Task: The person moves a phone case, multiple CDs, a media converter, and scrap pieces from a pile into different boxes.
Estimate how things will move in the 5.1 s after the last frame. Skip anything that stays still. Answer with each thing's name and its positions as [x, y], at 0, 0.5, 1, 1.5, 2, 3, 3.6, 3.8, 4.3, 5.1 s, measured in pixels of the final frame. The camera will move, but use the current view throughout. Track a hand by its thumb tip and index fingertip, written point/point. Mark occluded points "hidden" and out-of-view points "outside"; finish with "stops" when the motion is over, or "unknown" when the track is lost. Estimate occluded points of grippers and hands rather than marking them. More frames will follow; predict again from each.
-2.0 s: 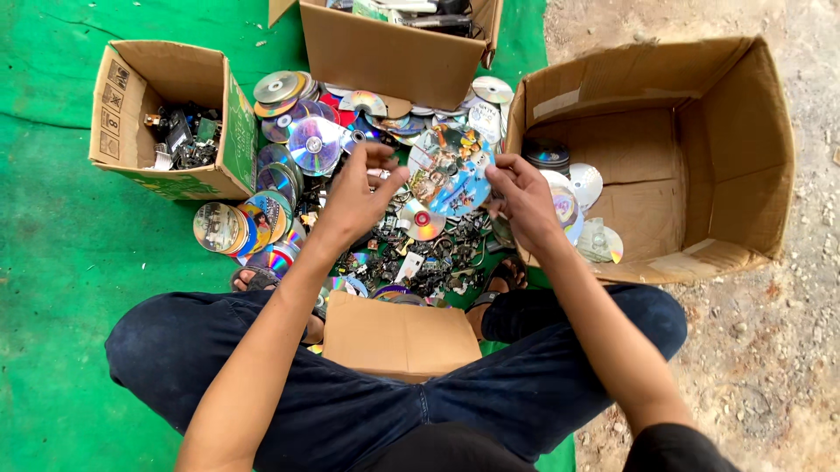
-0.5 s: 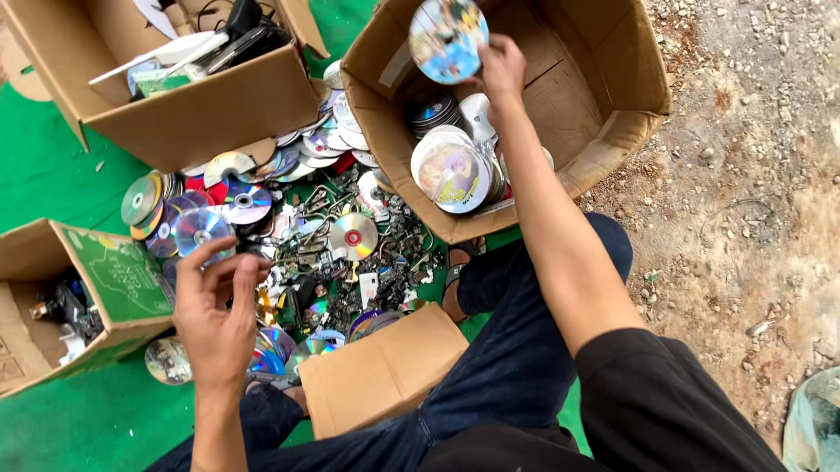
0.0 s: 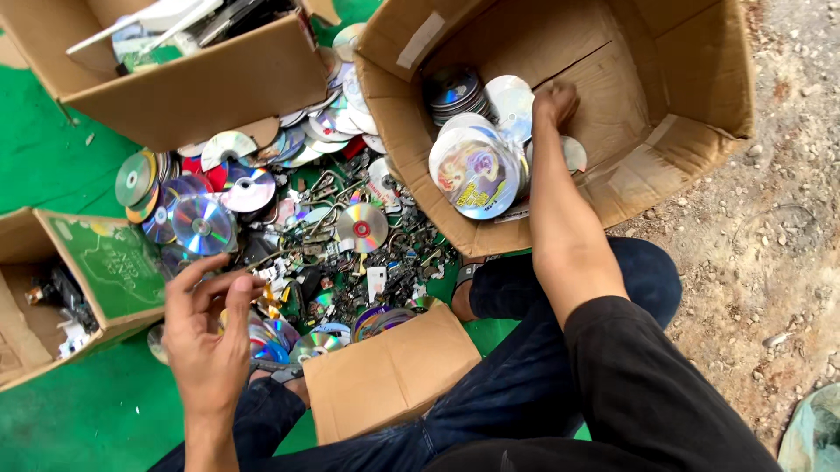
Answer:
red and blue CD: [361, 228] [361, 228] [359, 217] [260, 296] [292, 321] [533, 79] [518, 105] stops
plain silver CD: hidden hidden [364, 229] [364, 229] [364, 229] [364, 229] [364, 229] [364, 229] [363, 221] [290, 285]
left hand: [243, 280]/[221, 261] [173, 350]/[154, 323] [135, 394]/[117, 371] [199, 370]/[218, 322] [221, 384]/[201, 409] [266, 303]/[228, 279] [243, 291]/[208, 267] [207, 330]/[161, 302] [158, 369]/[116, 342] [226, 370]/[209, 333]
right hand: [555, 85]/[555, 84] [342, 228]/[344, 192] [368, 216]/[378, 217] [323, 310]/[296, 332] [340, 305]/[336, 296] [561, 72]/[564, 76] [319, 137]/[322, 133] [352, 235]/[345, 203] [365, 218]/[366, 211] [363, 285]/[350, 248]

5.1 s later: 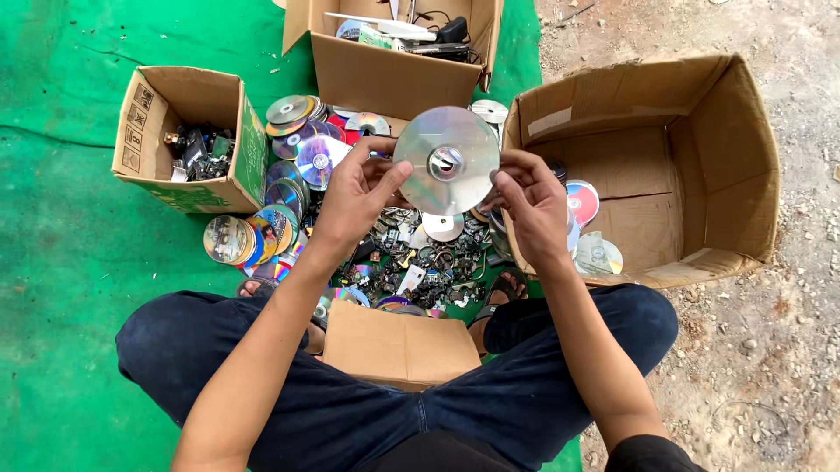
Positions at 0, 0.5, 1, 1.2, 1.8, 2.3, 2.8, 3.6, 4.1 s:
plain silver CD: [446, 161] [448, 177] [603, 102] [629, 137] [589, 196] stops
multicolored patterned CD: [442, 224] [442, 224] [442, 224] [442, 224] [442, 224] [447, 220] [431, 135] [487, 172] [643, 84]
left hand: [409, 166]/[405, 145] [408, 175]/[408, 173] [438, 183]/[434, 167] [434, 175]/[429, 156] [437, 163]/[433, 146] [408, 156]/[407, 135] [402, 134]/[403, 129] [438, 179]/[451, 187] [434, 172]/[423, 148]
right hand: [501, 177]/[503, 153] [493, 179]/[495, 172] [629, 115]/[642, 114] [634, 164]/[648, 159] [597, 100]/[599, 99] [458, 218]/[463, 198] [449, 162]/[443, 167] [529, 174]/[533, 179] [672, 100]/[676, 99]

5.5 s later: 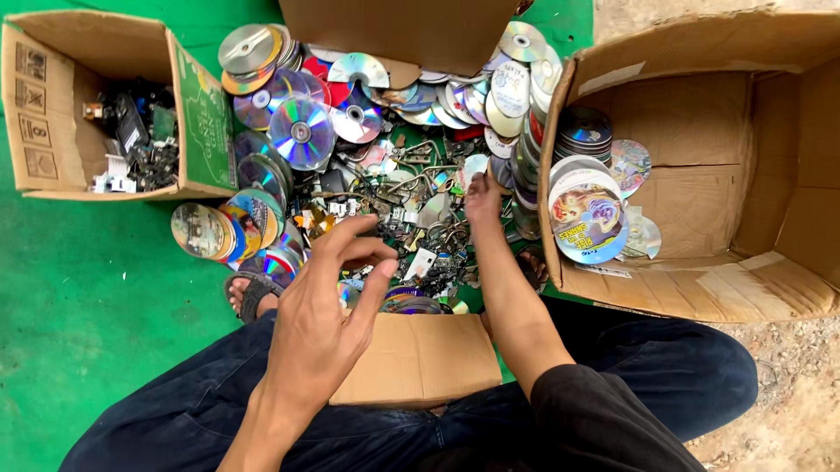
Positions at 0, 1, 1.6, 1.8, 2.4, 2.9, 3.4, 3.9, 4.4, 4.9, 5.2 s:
gold DVD with purple underside: [500, 172] [429, 225] [550, 383] [566, 405] [676, 144] [641, 167] [625, 175] stops
left hand: [386, 269]/[373, 226] [368, 237]/[349, 203] [444, 332]/[464, 362] [450, 347]/[471, 376] [443, 275]/[434, 252] [455, 222]/[443, 201] [418, 213]/[404, 191] [266, 351]/[261, 315] [195, 417]/[197, 372] [242, 396]/[255, 346] [275, 363]/[283, 320]
right hand: [487, 173]/[484, 171] [487, 218]/[473, 206] [581, 310]/[600, 328] [597, 319]/[610, 345] [691, 153]/[683, 141] [647, 184]/[649, 181] unknown

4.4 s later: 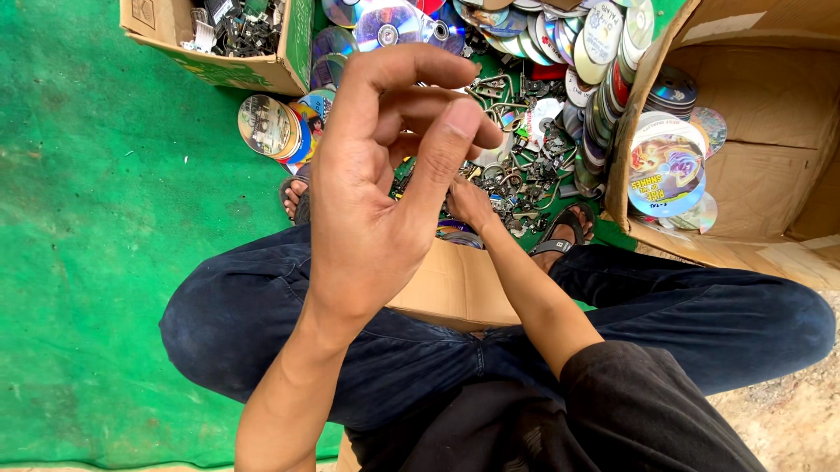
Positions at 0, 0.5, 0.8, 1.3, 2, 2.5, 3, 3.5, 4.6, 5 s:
small black electronic scrap piece: hidden hidden [451, 205] [593, 136] [664, 155] [602, 114] [275, 1] hidden hidden hidden
small shiny metal scrap piece: hidden hidden hidden hidden hidden hidden hidden hidden [577, 93] [627, 123]
left hand: [464, 115]/[459, 82] [505, 111]/[499, 85] [522, 101]/[516, 76] [571, 133]/[556, 95] [637, 153]/[665, 163] [600, 135]/[593, 97] [499, 107]/[472, 49] outside [565, 89]/[552, 60] [610, 129]/[615, 101]
right hand: [453, 195]/[446, 185] [449, 212]/[456, 197] [445, 213]/[454, 203] [584, 149]/[607, 121] [667, 155]/[682, 146] [613, 124]/[606, 110] outside [401, 68]/[402, 62] [609, 81]/[598, 69] [654, 128]/[657, 106]

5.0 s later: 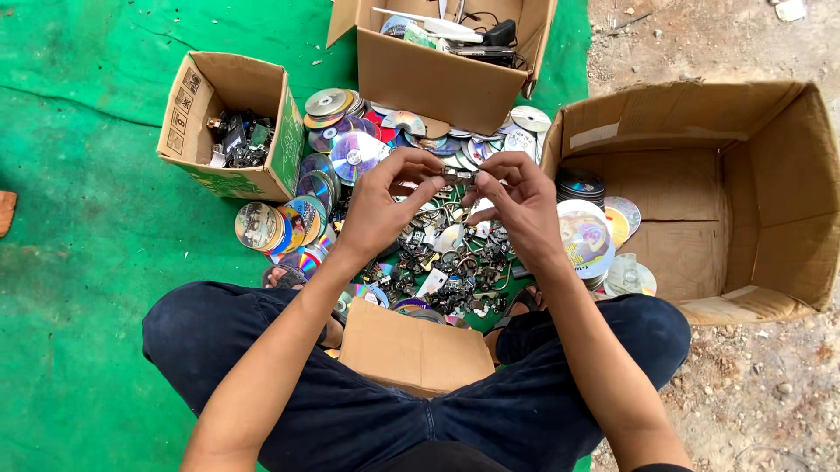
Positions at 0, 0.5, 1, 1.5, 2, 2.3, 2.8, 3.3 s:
small shiny metal scrap piece: [458, 176] [474, 169] [251, 138] hidden hidden hidden hidden hidden
left hand: [444, 178]/[443, 161] [443, 171]/[441, 149] [388, 159]/[382, 136] [323, 123]/[337, 109] [346, 104]/[337, 91] [378, 107]/[371, 95] [364, 115]/[358, 103] [385, 136]/[378, 122]
right hand: [478, 178]/[480, 166] [493, 165]/[495, 161] [255, 124]/[267, 128] [315, 145]/[314, 143] [426, 254]/[427, 248] [414, 272]/[423, 261] [400, 259]/[412, 254] [410, 241]/[410, 238]

